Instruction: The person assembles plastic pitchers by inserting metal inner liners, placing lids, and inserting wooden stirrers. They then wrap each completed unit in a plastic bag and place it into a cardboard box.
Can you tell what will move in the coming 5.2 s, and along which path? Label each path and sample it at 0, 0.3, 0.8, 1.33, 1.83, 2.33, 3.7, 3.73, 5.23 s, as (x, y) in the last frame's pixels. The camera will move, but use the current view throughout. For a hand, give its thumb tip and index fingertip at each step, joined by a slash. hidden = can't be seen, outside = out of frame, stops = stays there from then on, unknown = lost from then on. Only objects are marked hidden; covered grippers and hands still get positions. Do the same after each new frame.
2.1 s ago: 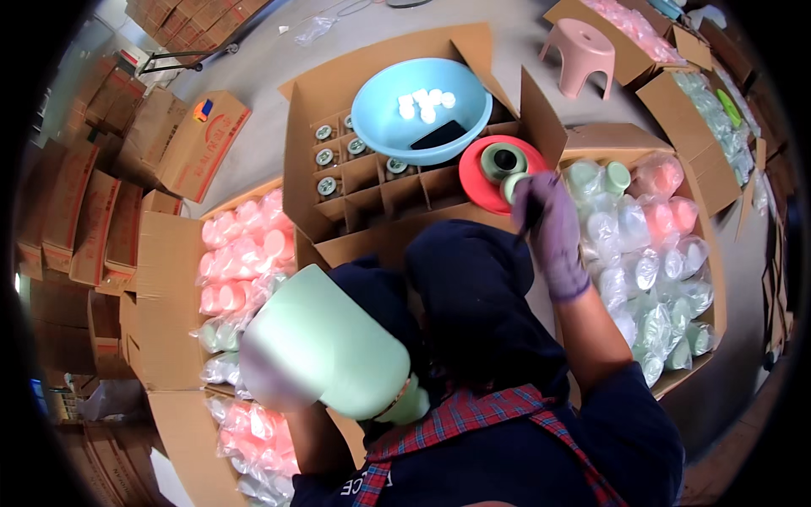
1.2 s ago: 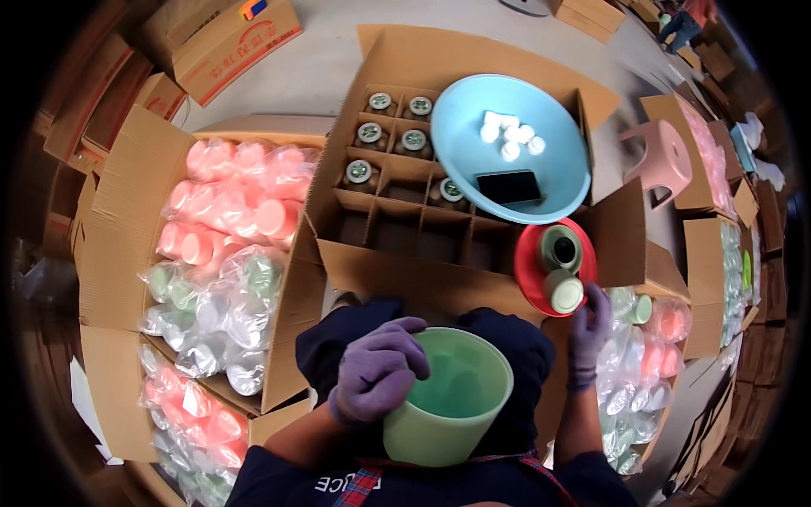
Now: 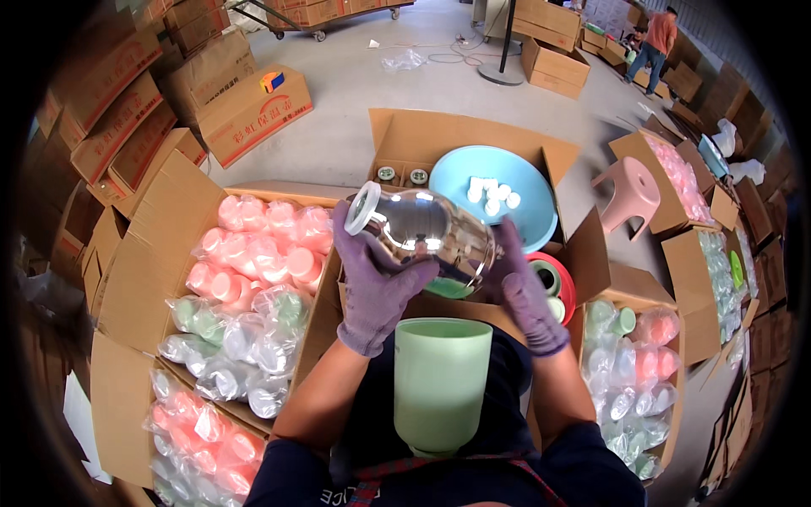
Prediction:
green pitcher body: (441, 384) (448, 408) (485, 446) (543, 435) (509, 414) (456, 415) (460, 431) (460, 431) (458, 422)
shiny metal inner liner: (424, 236) (503, 277) (515, 346) (523, 430) (478, 409) (432, 384) hidden hidden hidden
green base lid with black center: (544, 276) (544, 276) (544, 276) (544, 276) (544, 276) (544, 276) (436, 364) (434, 372) (430, 379)
left hand: (431, 269)/(351, 201) (411, 421)/(385, 334) (415, 501)/(390, 428) (539, 498)/(558, 431) (429, 446)/(418, 406) (431, 405)/(430, 366) (426, 403)/(449, 358) (425, 406)/(449, 365) (388, 355)/(400, 330)
right hand: (514, 274)/(500, 222) (561, 283)/(546, 244) (542, 428)/(542, 392) (538, 416)/(534, 384) (579, 424)/(560, 388) (492, 301)/(487, 298) (505, 365)/(494, 325) (501, 372)/(486, 337) (503, 427)/(486, 359)

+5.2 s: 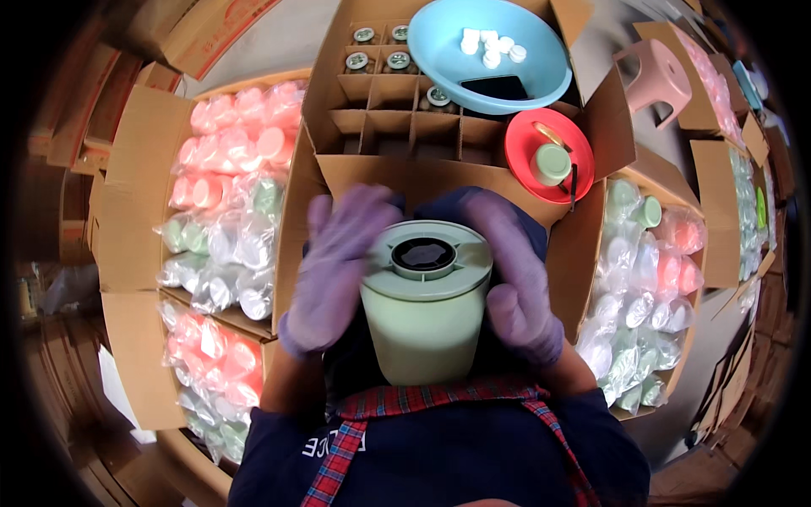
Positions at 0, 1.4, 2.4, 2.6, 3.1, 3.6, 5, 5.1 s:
green pitcher body: (424, 327) (427, 346) (430, 342) (431, 336) (442, 340) (433, 359) (456, 365) (458, 363)
green base lid with black center: (426, 257) (438, 247) (435, 298) (434, 319) (456, 314) (472, 327) (498, 359) (503, 356)
flat wooden piece: hidden hidden hidden hidden (554, 152) (582, 291) (515, 365) (520, 362)
left hand: (347, 234)/(365, 200) (376, 246)/(393, 188) (369, 311)/(373, 308) (368, 303)/(367, 308) (379, 308)/(379, 305) (407, 308)/(420, 298) (453, 405)/(407, 379) (453, 404)/(406, 377)
right hand: (473, 352)/(462, 238) (468, 294)/(435, 282) (561, 176)/(577, 154) (547, 163)/(555, 148) (557, 160)/(559, 154) (614, 289)/(607, 264) (526, 369)/(529, 354) (523, 376)/(531, 354)

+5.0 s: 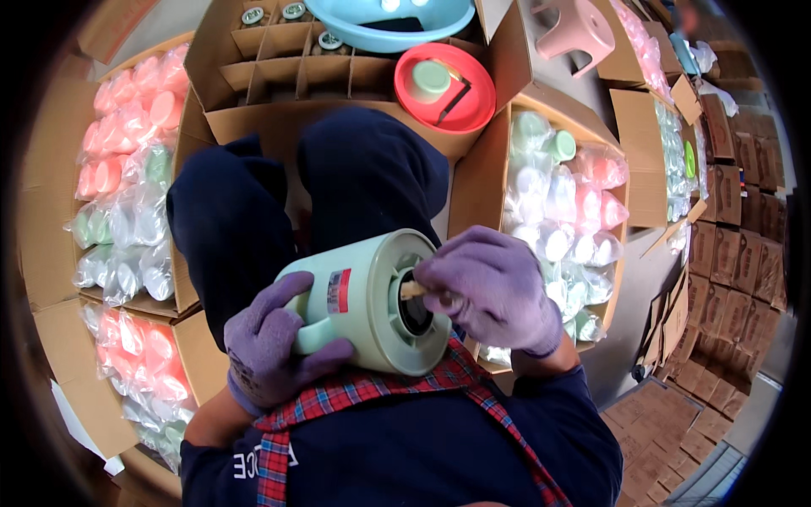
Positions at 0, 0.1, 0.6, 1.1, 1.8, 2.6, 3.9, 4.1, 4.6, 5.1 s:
green pitcher body: (348, 302) (351, 299) (287, 235) (304, 188) (305, 124) (295, 104) (285, 270) (290, 249) (318, 232) (310, 267)
green base lid with black center: (412, 302) (415, 297) (270, 154) (233, 100) hidden hidden hidden hidden hidden hidden
green cup cap: (430, 80) (430, 80) (430, 80) (430, 80) (430, 80) (433, 77) (285, 185) (290, 176) (310, 150) (290, 176)
flat wooden piece: (413, 290) (416, 284) (479, 87) hidden hidden hidden hidden hidden hidden hidden
white stopper: hidden hidden hidden hidden outside (318, 44) hidden hidden hidden hidden
clear plastic bag: hidden hidden hidden hidden hidden hidden hidden (77, 180) (133, 122) (73, 106)
left hand: (353, 349)/(294, 324) (353, 348)/(293, 321) (205, 243)/(213, 221) (252, 233)/(225, 230) (292, 159)/(273, 134) (285, 155)/(271, 138) (401, 283)/(393, 235) (400, 303)/(404, 261) (147, 135)/(124, 124) (167, 57)/(176, 25)
right hand: (428, 294)/(427, 274) (424, 302)/(428, 273) (478, 98)/(480, 89) (450, 52)/(454, 49) outside (421, 98)/(440, 88) (324, 199)/(294, 141) (315, 186)/(311, 127) (324, 160)/(326, 119) (257, 80)/(276, 4)

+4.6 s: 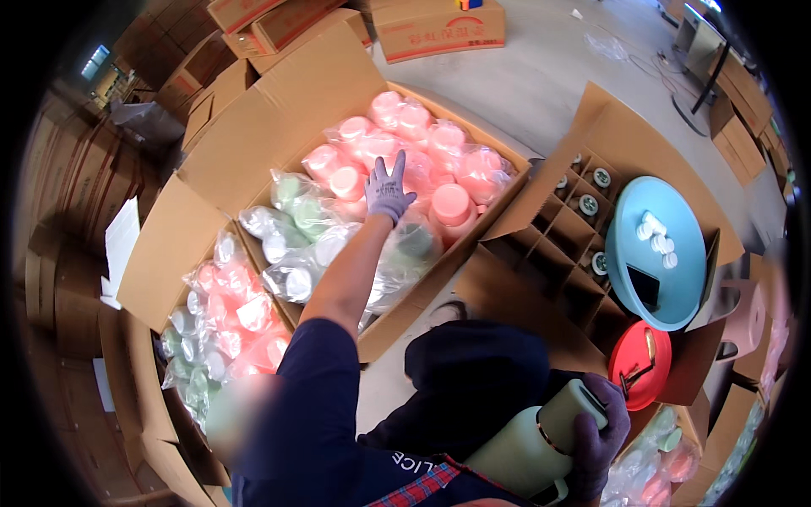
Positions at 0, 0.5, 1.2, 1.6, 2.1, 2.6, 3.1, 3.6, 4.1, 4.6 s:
green pitcher body: (526, 454) (502, 470) (502, 470) (502, 470) (502, 470) (502, 470) (475, 388) (337, 204) (364, 220) (374, 210)
green cup cap: (573, 413) (557, 431) (557, 431) (557, 431) (557, 431) (557, 431) (406, 389) (318, 198) (364, 217) (374, 207)
clear plastic bag: (403, 171) (549, 323) (654, 355) (602, 403) (588, 472) (544, 483) (509, 463) (351, 215) (367, 220) (375, 212)
left hand: (403, 192)/(390, 159) (581, 296)/(599, 260) (591, 324)/(579, 326) (516, 317)/(527, 298) (455, 475)/(456, 474) (393, 495)/(414, 491) (449, 346)/(432, 330) (387, 207)/(381, 200) (420, 233)/(404, 212) (429, 239)/(419, 236)
right hand: (572, 421)/(587, 384) (596, 357)/(637, 286) (618, 335)/(626, 307) (629, 369)/(639, 340) (553, 491)/(558, 478) outside outside/(568, 493) (592, 452)/(589, 442) (604, 414)/(601, 408) (603, 391)/(601, 387)

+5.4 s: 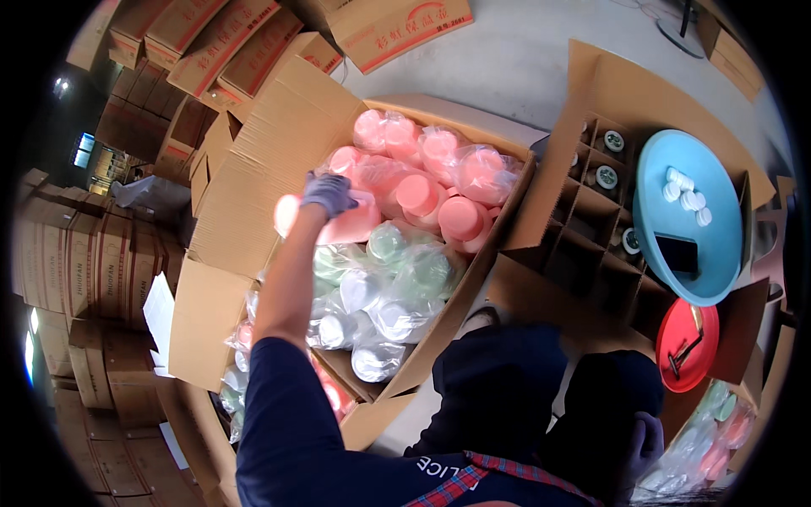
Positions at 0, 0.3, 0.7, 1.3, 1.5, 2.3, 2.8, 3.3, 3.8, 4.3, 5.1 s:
pink pitcher body: (340, 217) (462, 290) outside (563, 485) (563, 485) (563, 485) (557, 475) (530, 461) (429, 370) (450, 407) (408, 409)
pink base lid with black center: (373, 213) (552, 225) (598, 506) (594, 447) (619, 429) (630, 324) (687, 335) stops
pink cup cap: (289, 215) (344, 388) hidden hidden hidden hidden hidden outside (647, 493) (634, 466) (682, 258)
left hand: (357, 205)/(346, 190) (316, 291)/(349, 289) (541, 472)/(567, 446) (555, 466)/(571, 400) (594, 446)/(626, 387) (620, 338)/(627, 294) outside/(515, 473) (432, 443)/(465, 411) (380, 340)/(403, 333) (406, 372)/(443, 362) (367, 381)/(367, 351)
right hand: (639, 424)/(633, 421) (599, 477)/(651, 431) outside (631, 468)/(654, 422) (660, 448)/(658, 387) (624, 350)/(655, 318) (681, 340)/(698, 335) outside (621, 500)/(683, 481) (625, 473)/(681, 443) (684, 281)/(690, 274)

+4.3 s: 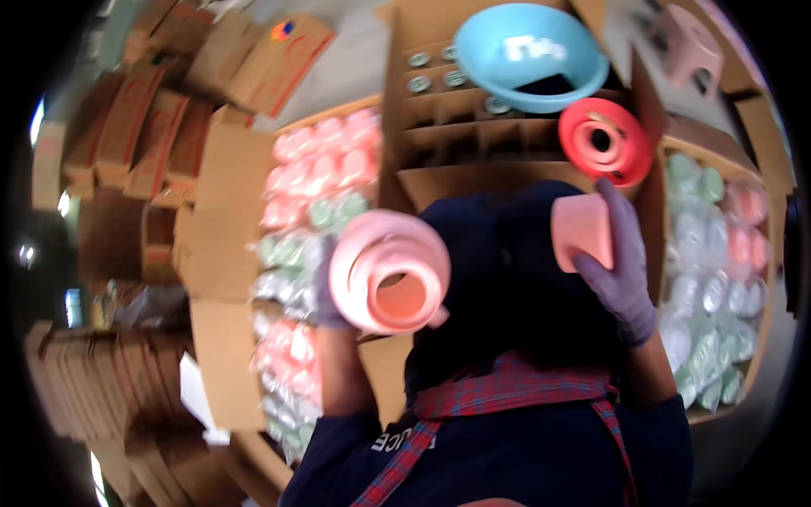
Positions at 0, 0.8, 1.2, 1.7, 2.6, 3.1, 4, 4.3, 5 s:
pink pitcher body: (389, 273) (375, 306) (391, 282) (382, 289) (383, 292) (413, 303) (446, 355) (447, 353) (454, 350)
pink cup cap: (583, 232) (542, 86) (548, 84) (548, 84) (548, 84) (548, 84) hidden hidden hidden
thin dark metal scraper: (622, 152) (622, 152) (622, 152) (622, 152) (622, 159) (696, 199) (564, 324) (537, 365) (538, 342)
left hand: (330, 244)/(355, 229) (320, 278)/(324, 270) (321, 241)/(332, 233) (318, 248)/(331, 242) (324, 238)/(338, 235) (357, 243)/(361, 244) (429, 387)/(389, 343) (447, 400)/(401, 362) (449, 383)/(412, 349)
right hand: (585, 248)/(613, 181) (557, 100)/(561, 93) (622, 163)/(621, 157) (616, 163)/(618, 153) (624, 160)/(623, 157) (673, 209)/(667, 191) (559, 335)/(550, 322) (548, 369)/(548, 368) (551, 356)/(554, 344)

